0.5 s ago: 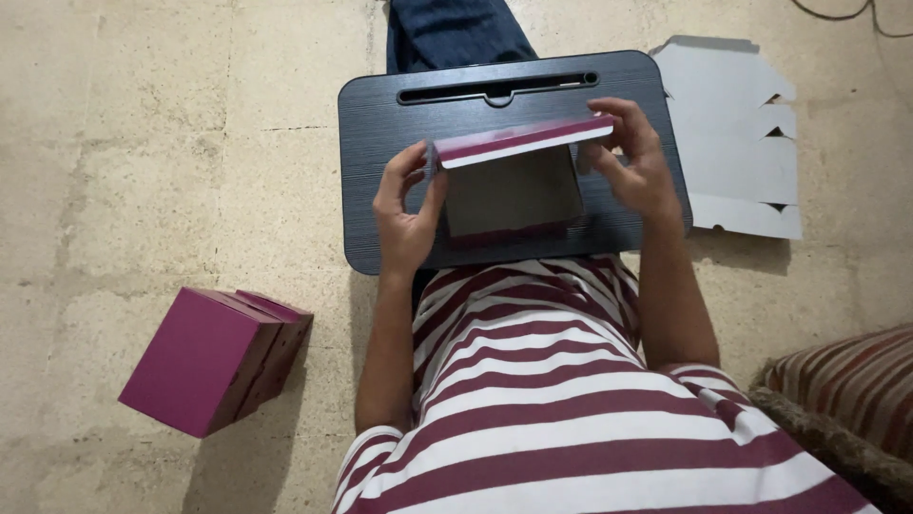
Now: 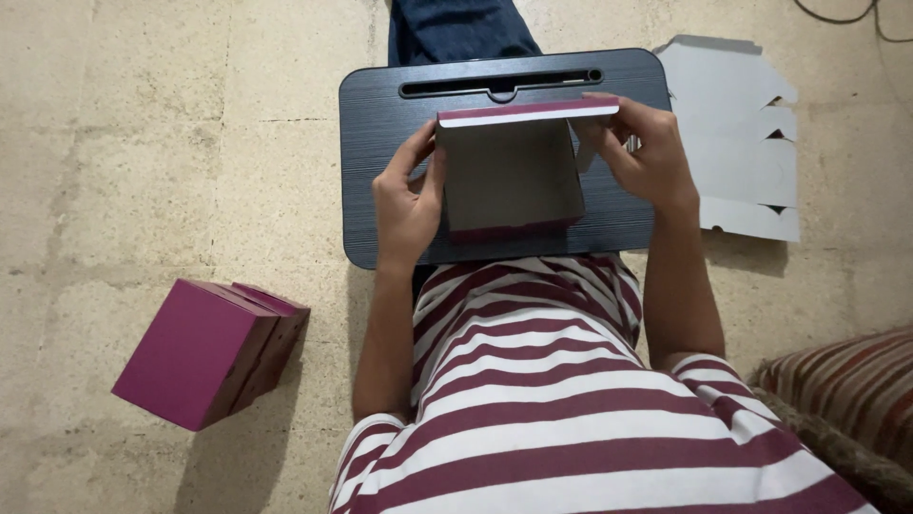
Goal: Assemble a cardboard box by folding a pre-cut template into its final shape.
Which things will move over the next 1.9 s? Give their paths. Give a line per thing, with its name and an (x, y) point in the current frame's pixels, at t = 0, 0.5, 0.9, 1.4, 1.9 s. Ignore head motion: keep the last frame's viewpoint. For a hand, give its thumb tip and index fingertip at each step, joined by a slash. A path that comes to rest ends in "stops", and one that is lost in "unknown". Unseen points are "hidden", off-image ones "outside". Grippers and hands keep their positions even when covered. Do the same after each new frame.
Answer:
left hand: (444, 154)/(437, 120) (443, 144)/(436, 111) (444, 149)/(438, 117) (447, 160)/(438, 125) (454, 210)/(452, 173)
right hand: (595, 126)/(584, 97) (593, 135)/(584, 106) (592, 138)/(584, 109) (588, 148)/(583, 111) (590, 192)/(577, 139)

